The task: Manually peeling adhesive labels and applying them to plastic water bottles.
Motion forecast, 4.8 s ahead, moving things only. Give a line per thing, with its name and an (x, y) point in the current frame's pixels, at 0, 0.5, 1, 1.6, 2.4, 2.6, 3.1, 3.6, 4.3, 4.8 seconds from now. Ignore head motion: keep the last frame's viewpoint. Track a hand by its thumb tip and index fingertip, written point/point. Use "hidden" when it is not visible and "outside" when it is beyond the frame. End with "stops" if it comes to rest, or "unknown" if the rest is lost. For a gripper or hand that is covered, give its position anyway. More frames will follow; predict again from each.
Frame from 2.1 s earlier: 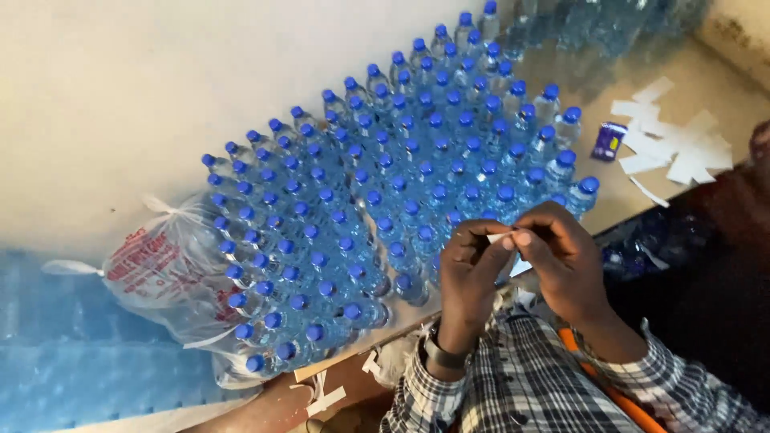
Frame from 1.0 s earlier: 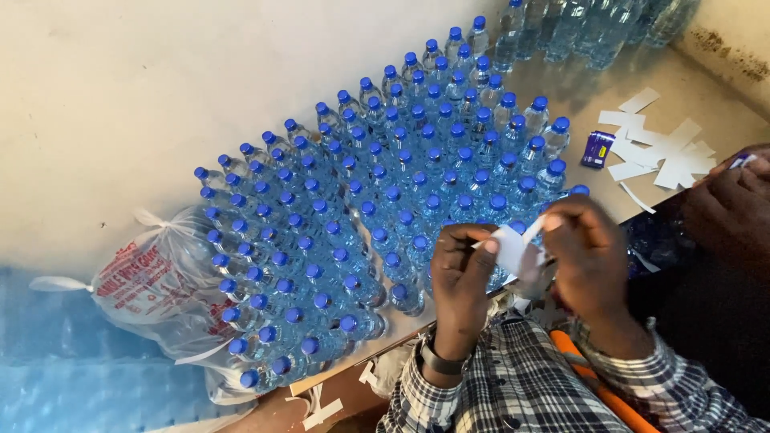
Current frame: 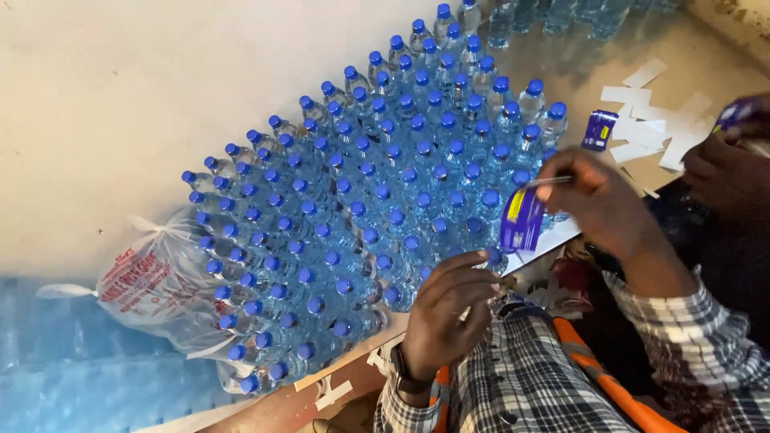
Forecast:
purple adhesive label: (522, 216) (513, 74) (486, 47) (575, 53) (496, 235) (498, 254) (498, 250) (495, 263) (496, 278) (469, 284)
clear water bottle with blue cap: (502, 22) (502, 22) (508, 16) outside (461, 148) (441, 168) (427, 172) (423, 183) (440, 187) (449, 195)
left hand: (483, 295)/(494, 290) (421, 244)/(425, 241) (430, 231)/(424, 234) (573, 116)/(539, 67) (524, 298)/(426, 158) (544, 306)/(428, 175) (533, 315)/(413, 186) (502, 305)/(406, 210) (494, 300)/(412, 214) (470, 291)/(417, 206)
right hand: (540, 193)/(544, 191) (523, 58)/(526, 52) (494, 35)/(498, 25) (607, 57)/(608, 50) (535, 221)/(531, 243) (537, 244)/(532, 204) (544, 243)/(532, 221) (540, 248)/(536, 243) (529, 291)/(532, 185) (529, 273)/(520, 212)

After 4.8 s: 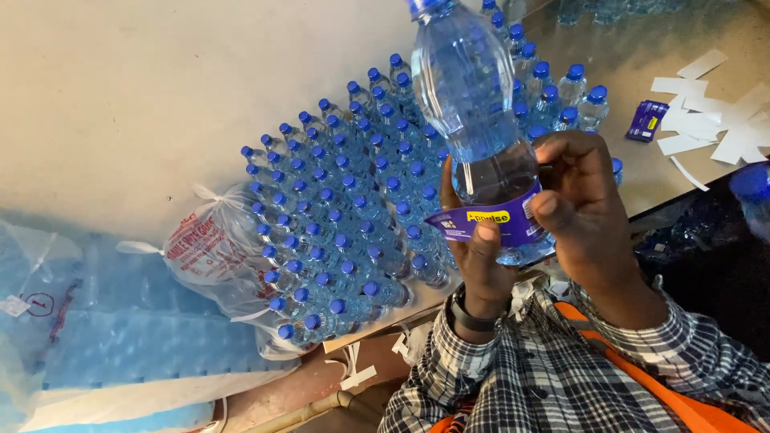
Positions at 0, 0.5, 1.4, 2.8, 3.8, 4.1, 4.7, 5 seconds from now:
purple adhesive label: (491, 221) (469, 222) (541, 228) hidden hidden hidden hidden hidden
clear water bottle with blue cap: (475, 126) (466, 141) (549, 135) hidden hidden hidden hidden hidden
purple adhesive label: hidden hidden hidden hidden (662, 104) (662, 104) (689, 95) (652, 141)
left hand: (491, 225)/(449, 160) (504, 240)/(449, 230) (484, 208)/(495, 182) (449, 159)/(458, 159) (463, 165)/(462, 165) (475, 154)/(477, 157) (450, 184)/(455, 180) (488, 171)/(497, 164)
right hand: (544, 200)/(543, 155) (512, 228)/(525, 162) (583, 144)/(519, 126) unknown

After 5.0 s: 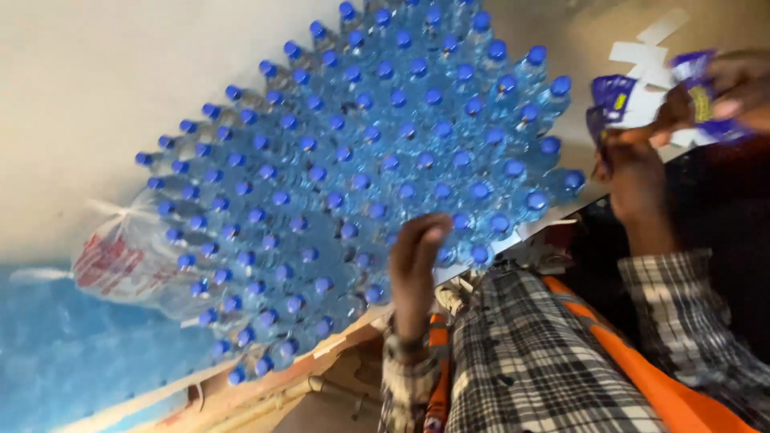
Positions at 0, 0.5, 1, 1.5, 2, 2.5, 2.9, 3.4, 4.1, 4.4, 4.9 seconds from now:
purple adhesive label: (599, 135) (478, 239) (460, 249) (455, 251) (462, 257) (531, 316) (513, 272) (502, 273) (497, 285) (505, 271) (544, 8)
white backing paper strip: hidden (465, 279) (433, 317) (426, 314) (440, 315) (587, 218) hidden hidden hidden hidden hidden
left hand: (435, 237)/(445, 225) (446, 288)/(442, 273) (431, 353)/(423, 310) (421, 346)/(418, 300) (413, 331)/(418, 318) (502, 353)/(499, 331) (484, 333)/(485, 313) (468, 324)/(470, 303) (482, 367)/(485, 370) (482, 342)/(495, 328) (476, 186)/(464, 165)
right hand: (607, 142)/(606, 141) (509, 273)/(495, 253) (446, 305)/(452, 303) (440, 312)/(447, 306) (443, 326)/(448, 315) (630, 225)/(639, 200) (524, 310)/(520, 276) (523, 312)/(515, 293) (519, 305)/(495, 272) (525, 250)/(516, 243) outside

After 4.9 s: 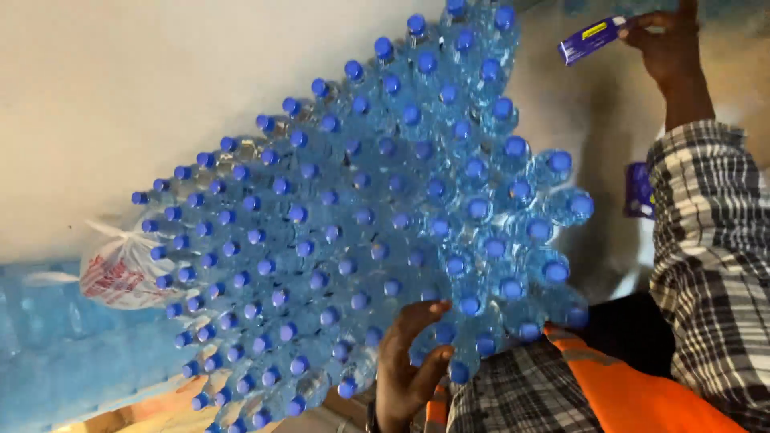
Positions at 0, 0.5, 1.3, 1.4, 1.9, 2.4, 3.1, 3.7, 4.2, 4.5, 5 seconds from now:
purple adhesive label: (592, 38) (606, 33) (598, 184) (528, 282) (385, 396) (374, 417) outside outside outside outside outside
clear water bottle with blue cap: hidden (622, 47) (614, 128) (517, 173) (360, 300) (302, 410) (308, 385) (282, 389) (289, 389) (326, 363) (300, 402)
left hand: (446, 344)/(439, 307) (466, 282)/(449, 247) (534, 291)/(498, 199) (548, 312)/(511, 235) outside/(355, 317) outside/(300, 370) outside/(304, 355) outside/(287, 382) outside/(289, 382) (395, 369)/(381, 410) (392, 417)/outside
right hand: (614, 24)/(624, 27) (630, 82)/(639, 71) (664, 176)/(628, 157) (541, 258)/(533, 235) (437, 429)/(431, 390) outside/(433, 418) outside outside outside/(431, 424) outside/(380, 432) outside

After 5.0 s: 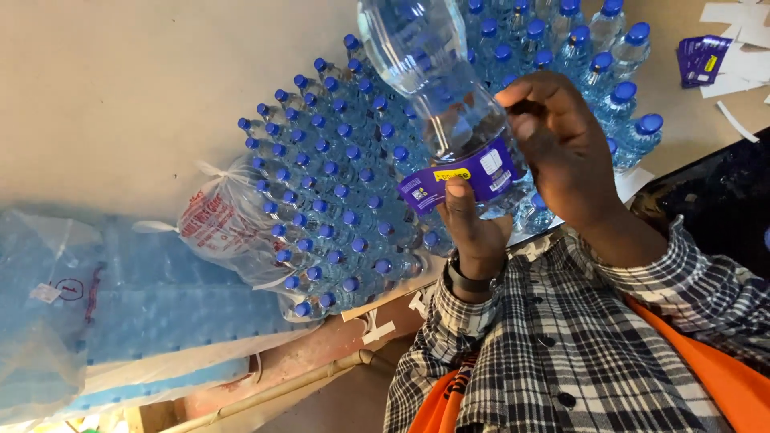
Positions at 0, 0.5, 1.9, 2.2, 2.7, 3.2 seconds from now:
purple adhesive label: (461, 179) (459, 187) outside hidden hidden hidden
clear water bottle with blue cap: (439, 94) (434, 92) outside outside hidden hidden
left hand: (495, 192)/(456, 187) (470, 187)/(457, 175) (508, 100)/(506, 89) (482, 131)/(483, 128) (474, 127)/(474, 124) (468, 128)/(470, 126)
right hand: (526, 121)/(505, 100) (533, 121)/(490, 111) outside (611, 2)/outside (581, 3)/outside (695, 83)/(721, 94)

